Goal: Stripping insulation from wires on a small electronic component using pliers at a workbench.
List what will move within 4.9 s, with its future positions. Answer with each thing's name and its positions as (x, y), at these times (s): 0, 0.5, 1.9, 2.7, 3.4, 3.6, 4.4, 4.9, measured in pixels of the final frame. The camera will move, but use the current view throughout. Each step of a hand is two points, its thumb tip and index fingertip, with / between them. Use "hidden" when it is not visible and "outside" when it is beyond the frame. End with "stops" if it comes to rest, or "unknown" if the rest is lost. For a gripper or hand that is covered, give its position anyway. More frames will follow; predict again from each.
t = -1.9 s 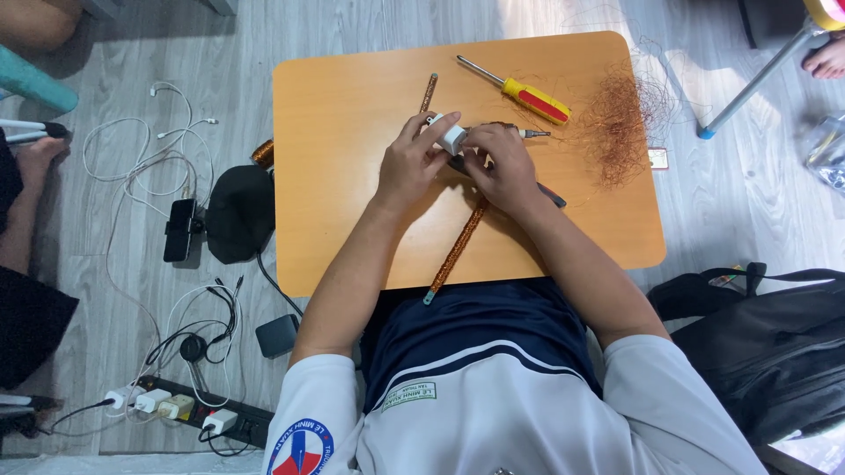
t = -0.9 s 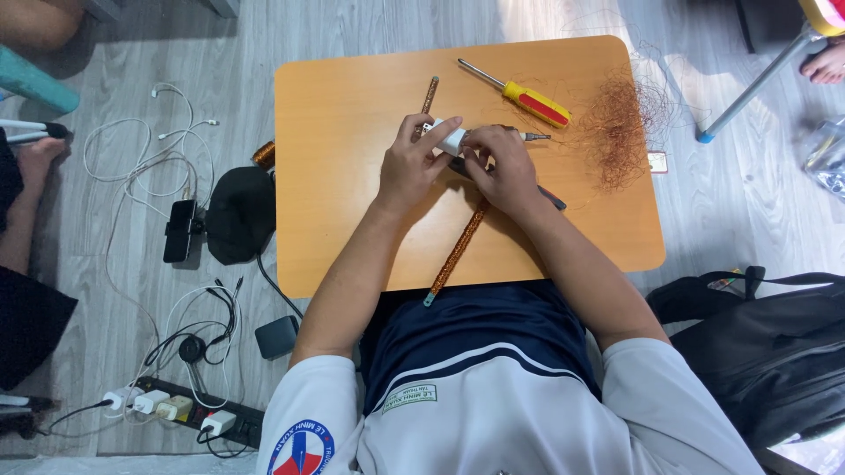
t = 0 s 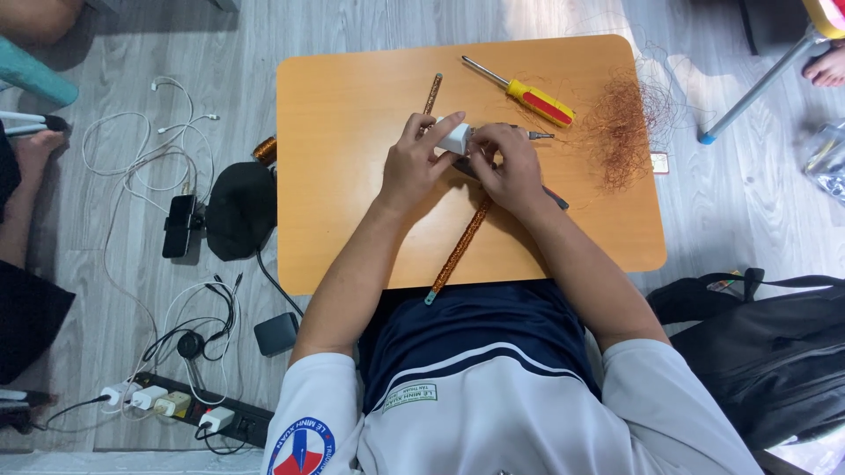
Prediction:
left hand: (457, 152)/(460, 115) (468, 157)/(469, 116) (476, 161)/(478, 120) (468, 157)/(473, 118) (466, 157)/(472, 118) stops

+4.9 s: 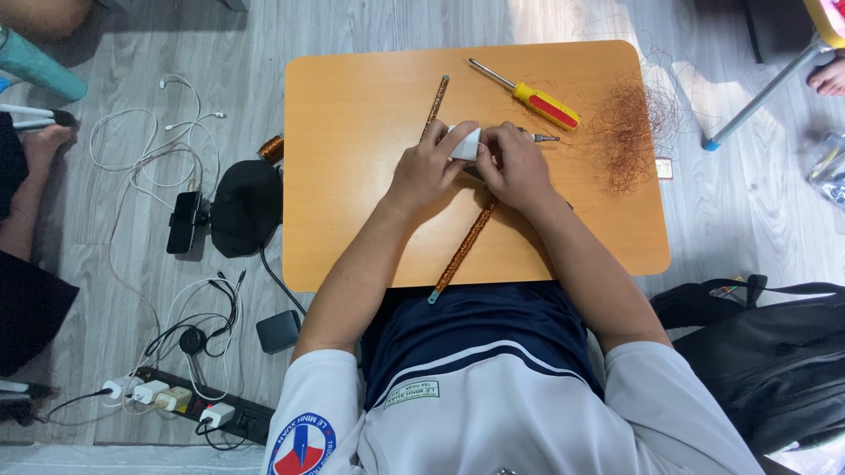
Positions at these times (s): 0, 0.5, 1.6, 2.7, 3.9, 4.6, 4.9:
left hand: (467, 161)/(476, 123) (467, 160)/(477, 122) (468, 156)/(476, 121) (474, 159)/(479, 123) (472, 159)/(474, 118) (468, 148)/(460, 111) (464, 146)/(454, 115)
right hand: (479, 147)/(484, 144) (481, 143)/(484, 142) (483, 140)/(485, 139) (483, 145)/(486, 141) (476, 142)/(478, 142) (529, 109)/(530, 93) outside/(816, 199)

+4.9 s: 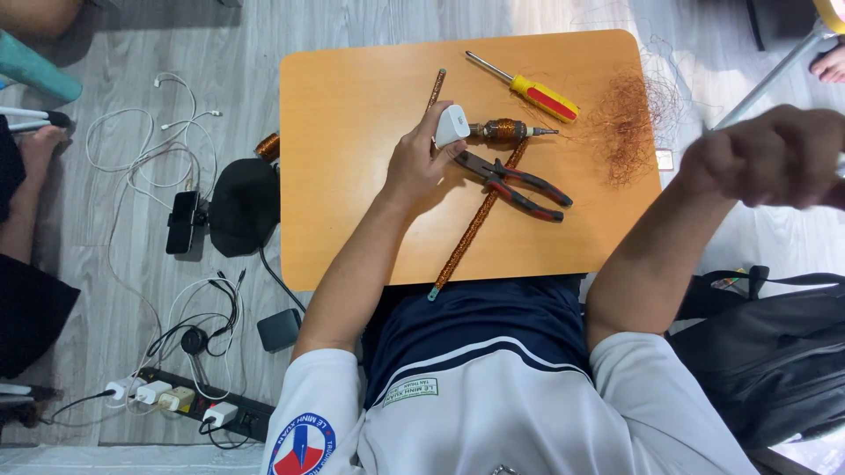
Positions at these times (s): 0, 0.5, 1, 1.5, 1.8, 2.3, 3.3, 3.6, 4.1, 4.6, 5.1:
white USB charger plug: (452, 125) (454, 132) (456, 135) (459, 135) (459, 136) (459, 136) (458, 136) (456, 136) (453, 136) (459, 139) (462, 140)
left hand: (463, 140)/(452, 110) (466, 151)/(464, 111) (460, 151)/(466, 117) (468, 159)/(472, 115) (468, 155)/(470, 115) (474, 156)/(471, 114) (476, 154)/(467, 112) (477, 155)/(466, 112) (472, 155)/(467, 113) (475, 160)/(475, 118) (475, 159)/(476, 121)
right hand: outside/(820, 189) (470, 130)/(467, 114) (471, 139)/(473, 133) (476, 138)/(477, 134) stops

